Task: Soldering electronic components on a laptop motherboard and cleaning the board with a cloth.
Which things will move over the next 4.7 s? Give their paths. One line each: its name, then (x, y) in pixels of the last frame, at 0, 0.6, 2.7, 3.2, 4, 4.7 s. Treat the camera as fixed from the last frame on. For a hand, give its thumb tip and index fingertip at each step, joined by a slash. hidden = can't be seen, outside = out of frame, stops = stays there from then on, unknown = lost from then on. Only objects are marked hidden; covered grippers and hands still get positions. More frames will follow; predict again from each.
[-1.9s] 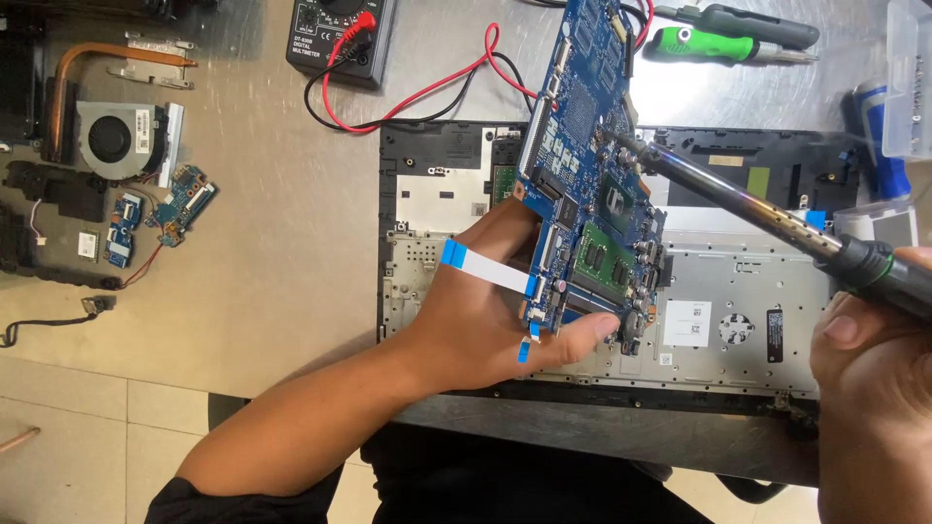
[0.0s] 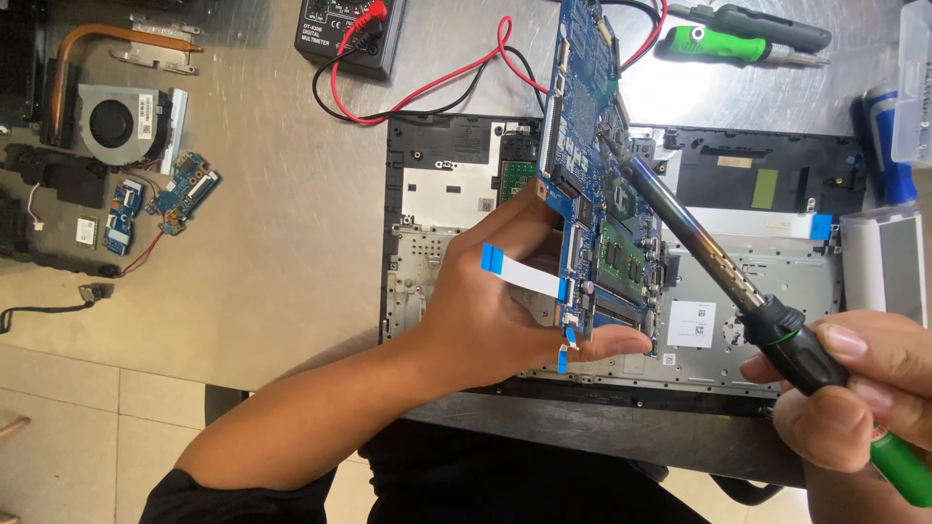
blue laptop motherboard: (600, 189) (601, 190) (652, 177) (654, 181) (659, 183) (596, 176)
soldering iron with green and black handle: (772, 323) (754, 334) hidden outside outside outside
left hand: (641, 345)/(611, 216) (643, 351)/(614, 201) (662, 322)/(634, 224) (648, 325)/(612, 222) (653, 328)/(623, 211) (599, 279)/(558, 147)
right hand: (845, 381)/(780, 390) (797, 407)/(827, 366) unknown

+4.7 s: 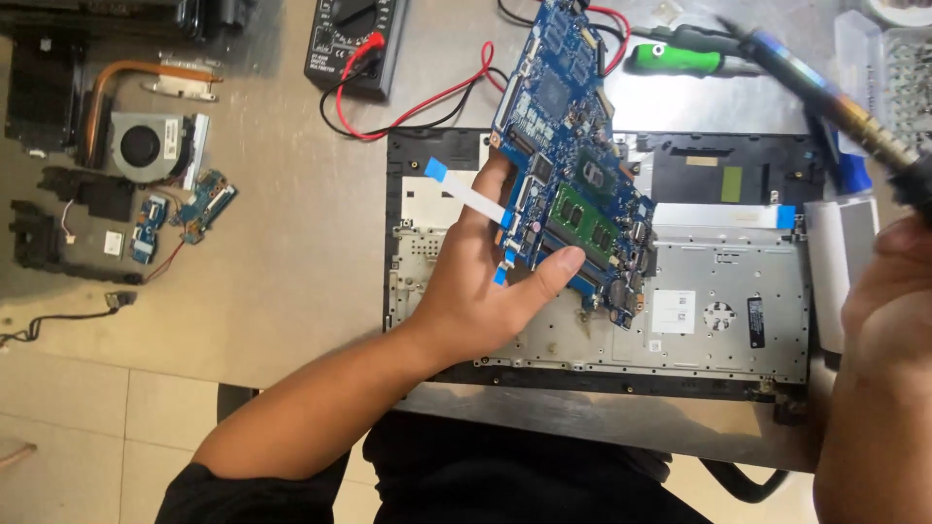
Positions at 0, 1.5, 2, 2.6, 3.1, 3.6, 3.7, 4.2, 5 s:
blue laptop motherboard: (571, 163) (556, 184) stops
soldering iron with green and black handle: (906, 163) (809, 235) (816, 231) (818, 230) (819, 230) (824, 235) (827, 236) (829, 239) (845, 247)
left hand: (577, 250)/(538, 142) (556, 260)/(513, 141) (555, 260)/(513, 137) (557, 264)/(514, 139) (555, 266)/(516, 136) (559, 272)/(524, 142) (557, 271)/(523, 138) (559, 272)/(525, 140) (547, 268)/(524, 153)
right hand: outside/(911, 236) (900, 292)/(868, 231) (905, 290)/(872, 228) (914, 286)/(870, 227) (919, 299)/(880, 226) (927, 304)/(881, 230) outside/(883, 231) outside/(883, 233) outside/(853, 284)

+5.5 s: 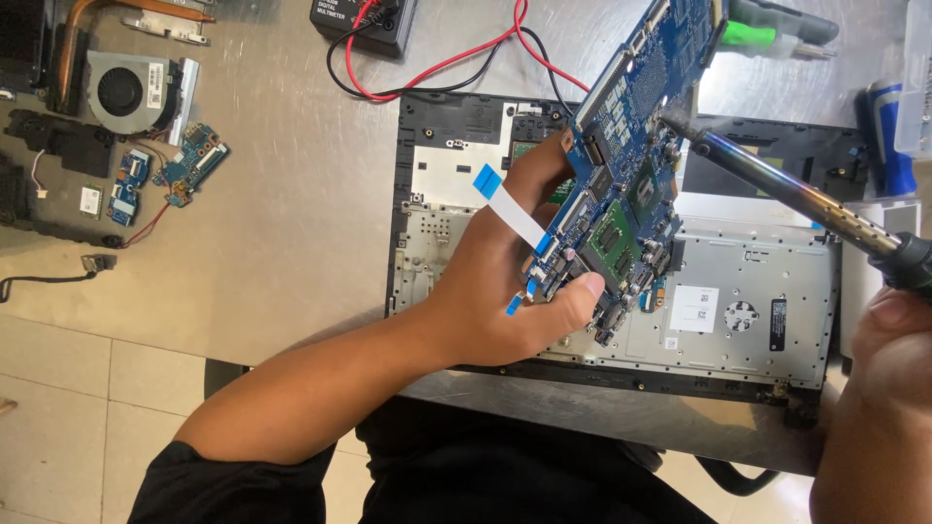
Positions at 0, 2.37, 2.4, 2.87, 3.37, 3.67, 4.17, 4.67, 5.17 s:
blue laptop motherboard: (623, 178) (632, 181) (632, 180) (634, 180) (664, 179) (670, 177) (666, 173) (656, 179) (620, 171)
soldering iron with green and black handle: (896, 256) (905, 261) (905, 261) (905, 259) outside outside outside outside (931, 208)
left hand: (599, 274)/(590, 133) (602, 287)/(605, 150) (602, 287)/(605, 150) (604, 285)/(602, 141) (613, 269)/(611, 162) (612, 274)/(594, 148) (608, 274)/(586, 146) (606, 272)/(576, 147) (575, 246)/(530, 114)
right hand: outside/(898, 301) (908, 288)/(914, 293) (907, 287)/(920, 284) (901, 287)/(910, 300) outside outside outside outside outside

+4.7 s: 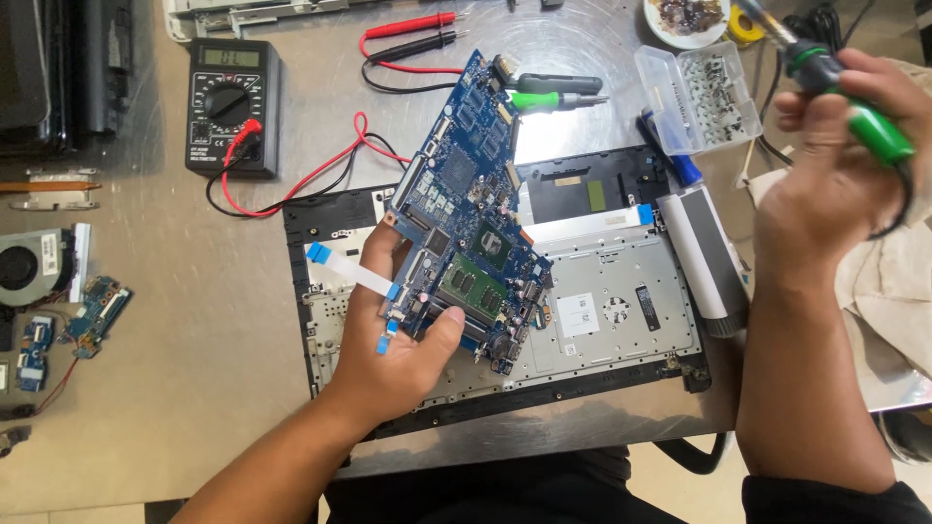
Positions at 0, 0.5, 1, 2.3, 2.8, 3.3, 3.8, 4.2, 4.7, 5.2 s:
blue laptop motherboard: (470, 229) (437, 231) (430, 237) (422, 238) (423, 242) (462, 246) (473, 259) (491, 273) stops
soldering iron with green and black handle: (808, 61) (698, 192) (662, 205) (667, 229) (677, 237) (639, 223) (681, 188) (684, 180) (680, 188) (684, 192)
left hand: (456, 310)/(406, 220) (422, 297)/(361, 206) (417, 303)/(364, 209) (415, 323)/(350, 212) (422, 334)/(350, 220) (418, 307)/(379, 203) (402, 298)/(390, 213) (399, 280)/(394, 279) (397, 278)/(415, 286) (398, 277)/(418, 275)
right hand: (838, 93)/(846, 83) (792, 233)/(742, 184) (750, 240)/(710, 193) (750, 275)/(725, 230) (759, 294)/(728, 238) (707, 289)/(719, 266) (748, 231)/(727, 180) (719, 194)/(719, 179) (723, 167)/(731, 159) (755, 189)/(720, 167)

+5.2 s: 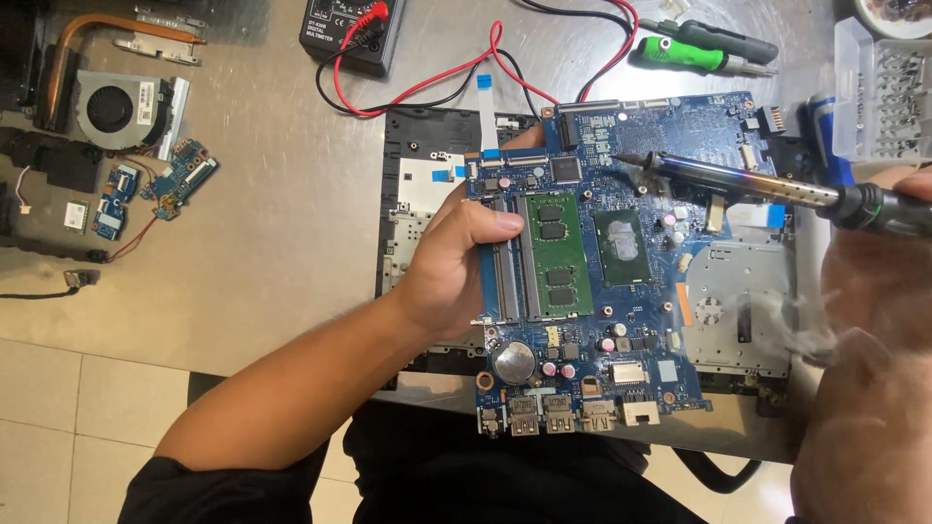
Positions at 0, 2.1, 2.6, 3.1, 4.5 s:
blue laptop motherboard: (604, 242) (600, 241) (606, 239) (599, 235) (609, 220)
soldering iron with green and black handle: (848, 202) (837, 219) (865, 205) outside outside
left hand: (508, 217)/(526, 220) (502, 216)/(533, 235) (507, 218)/(528, 216) (516, 228)/(550, 117) (534, 225)/(551, 111)
right hand: outside/(907, 183) (925, 198)/(923, 184) outside/(911, 242) outside outside

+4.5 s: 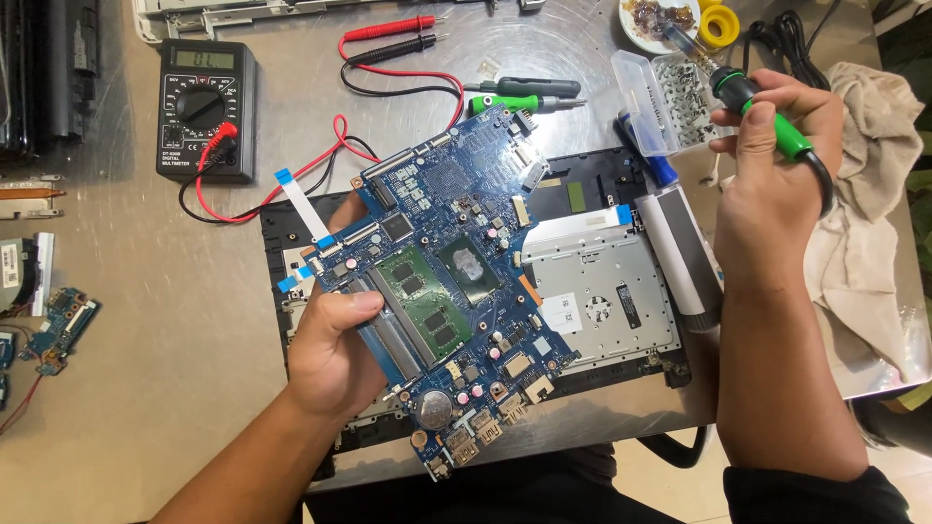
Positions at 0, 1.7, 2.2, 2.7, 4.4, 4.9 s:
blue laptop motherboard: (449, 268) (459, 281) (457, 285) (447, 287) (465, 290) (445, 296)
soldering iron with green and black handle: (728, 83) (731, 160) (724, 159) (719, 161) (731, 166) (741, 167)
left hand: (375, 293)/(376, 189) (390, 299)/(397, 217) (392, 313)/(402, 216) (392, 341)/(396, 204) (403, 332)/(420, 279) (393, 353)/(393, 213)
right hand: (761, 103)/(763, 103) (737, 185)/(749, 173) (763, 183)/(779, 138) (724, 175)/(740, 152) (741, 179)/(744, 176) (746, 190)/(761, 193)

